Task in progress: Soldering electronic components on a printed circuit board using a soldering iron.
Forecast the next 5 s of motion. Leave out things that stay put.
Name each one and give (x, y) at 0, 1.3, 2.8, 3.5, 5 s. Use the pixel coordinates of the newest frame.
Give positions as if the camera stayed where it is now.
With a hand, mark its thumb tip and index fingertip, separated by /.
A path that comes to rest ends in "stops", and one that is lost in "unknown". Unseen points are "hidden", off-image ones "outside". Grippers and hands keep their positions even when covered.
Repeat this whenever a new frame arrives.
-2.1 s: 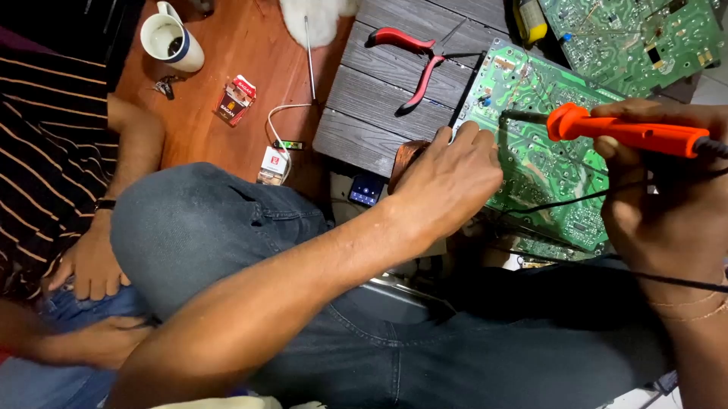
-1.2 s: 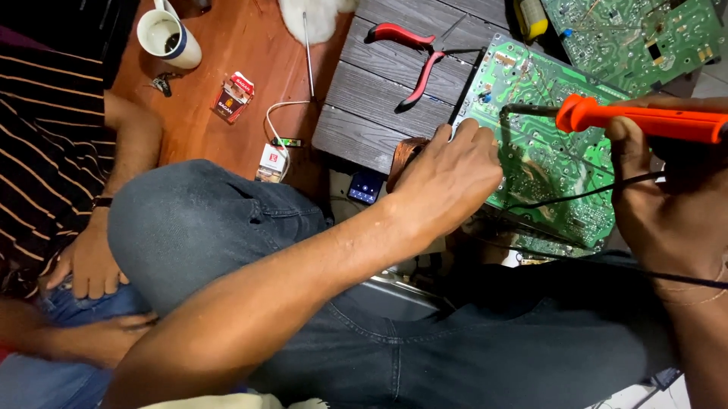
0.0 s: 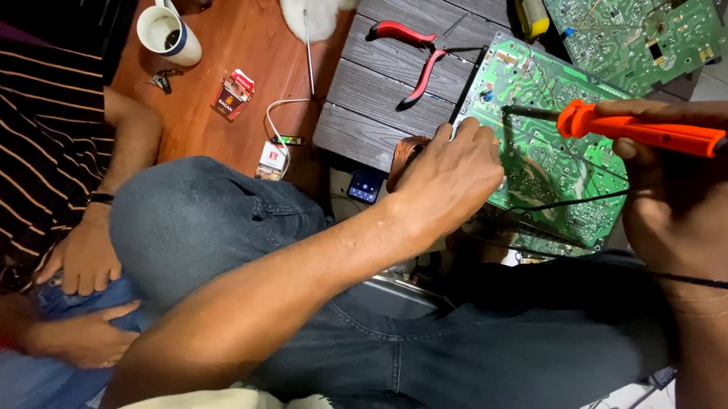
orange soldering iron: (617, 125) (608, 122) (723, 102) (701, 100) (690, 102)
left hand: (459, 158)/(470, 168) (455, 160)/(466, 173) (449, 156)/(485, 117) (424, 171)/(461, 151) (460, 182)/(456, 180)
right hand: (630, 125)/(649, 115) (615, 122)/(642, 108) outside (708, 98)/outside (696, 100)/(724, 74)

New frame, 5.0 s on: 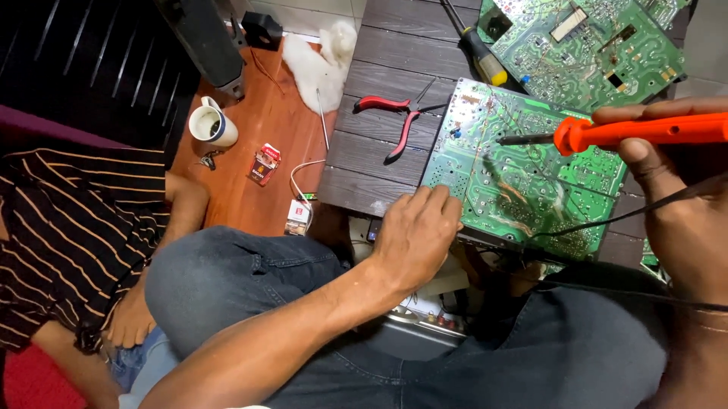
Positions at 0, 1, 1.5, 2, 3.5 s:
orange soldering iron: (617, 134) (625, 139) (648, 152) (637, 163) (596, 178)
left hand: (454, 221)/(448, 219) (447, 212)/(440, 224) (431, 218)/(444, 218) (439, 216)/(439, 226) (455, 216)/(448, 217)
right hand: (619, 132)/(638, 108) (628, 131)/(638, 115) (663, 152)/(679, 129) (648, 160)/(660, 138) (613, 171)/(623, 152)

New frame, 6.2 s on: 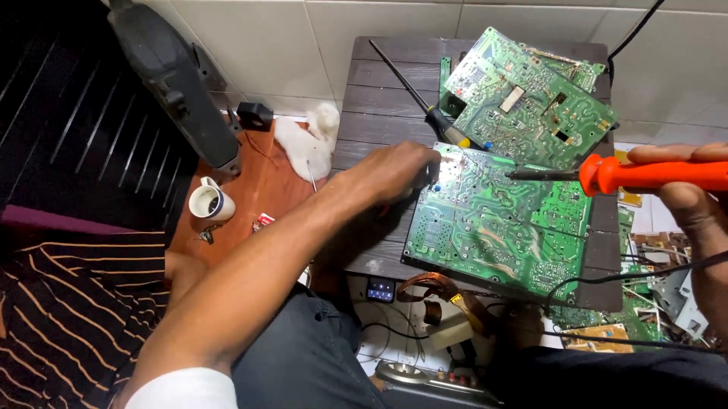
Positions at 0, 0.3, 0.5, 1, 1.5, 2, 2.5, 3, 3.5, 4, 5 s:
orange soldering iron: (637, 175) (631, 177) (629, 178) (627, 181) (625, 183) (606, 187) (593, 179) (585, 168) (571, 144) (567, 127) (583, 124)
left hand: (413, 178)/(427, 185) (420, 185)/(429, 186) (428, 186)/(433, 184) (441, 180)/(434, 176) (434, 180)/(439, 181) (436, 179)/(431, 178) (436, 178)/(434, 178) (435, 174)/(433, 175) (436, 166)/(421, 156) (455, 215)/(440, 212) (461, 224)/(447, 211)
right hand: (672, 175)/(668, 154) (659, 177)/(670, 156) (654, 180)/(662, 156) (651, 178)/(644, 164) (653, 183)/(659, 163) (623, 191)/(640, 163) (606, 178)/(610, 154) (599, 166)/(614, 141) (579, 139)/(590, 120) (573, 124)/(592, 99) (576, 134)/(595, 104)

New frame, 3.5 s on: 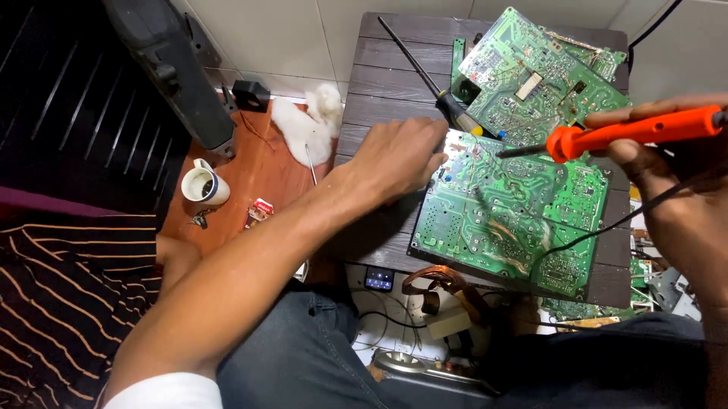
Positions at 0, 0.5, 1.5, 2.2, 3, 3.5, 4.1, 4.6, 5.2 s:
orange soldering iron: (601, 137) (601, 120) (625, 117) (618, 114) (653, 121) (692, 135) (701, 142) outside outside
left hand: (447, 156)/(431, 145) (464, 208)/(449, 205) (469, 217)/(455, 203) (470, 219)/(455, 202) (475, 227)/(453, 216) (473, 245)/(445, 224) (489, 280)/(460, 271) outside (531, 268)/(528, 275)
right hand: (610, 133)/(624, 112) (608, 117)/(632, 90) (616, 128)/(642, 95) (615, 125)/(641, 94) (661, 133)/(686, 102) (701, 147)/outside (695, 161)/(727, 116) outside outside

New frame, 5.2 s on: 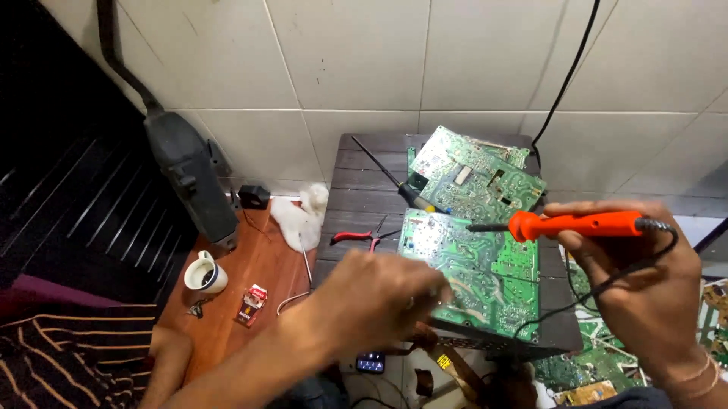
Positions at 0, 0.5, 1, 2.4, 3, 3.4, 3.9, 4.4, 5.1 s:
orange soldering iron: (553, 226) (531, 213) (524, 215) (499, 206) (501, 203) (506, 200) (498, 204) (495, 206) (482, 211)
left hand: (439, 293)/(439, 300) (425, 290)/(411, 287) (428, 305)/(410, 301) (429, 321)/(414, 292) (423, 327)/(422, 288) (431, 325)/(421, 287) (432, 318)/(422, 273) (434, 316)/(425, 263) (436, 321)/(427, 265)
right hand: (566, 239)/(588, 218) (535, 219)/(549, 201) (528, 221)/(550, 201) (501, 210)/(512, 192) (501, 205)/(515, 186) (508, 202)/(524, 185) (501, 206)/(514, 187) (498, 207)/(511, 189) (483, 213)/(494, 198)

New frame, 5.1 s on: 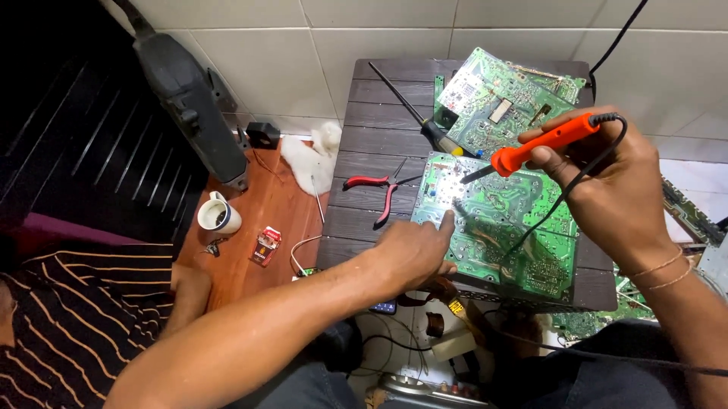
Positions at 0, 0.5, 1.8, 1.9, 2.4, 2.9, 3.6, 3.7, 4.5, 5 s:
orange soldering iron: (530, 149) (519, 148) (511, 151) (509, 151) (505, 158) (502, 160) (500, 161) (502, 160) (529, 146) (531, 147)
right hand: (531, 152)/(549, 132) (520, 150)/(537, 131) (520, 154)/(528, 133) (515, 155)/(523, 135) (509, 164)/(513, 140) (503, 166)/(509, 144) (502, 168)/(507, 145) (504, 165)/(509, 144) (537, 147)/(547, 122) (539, 147)/(549, 122)

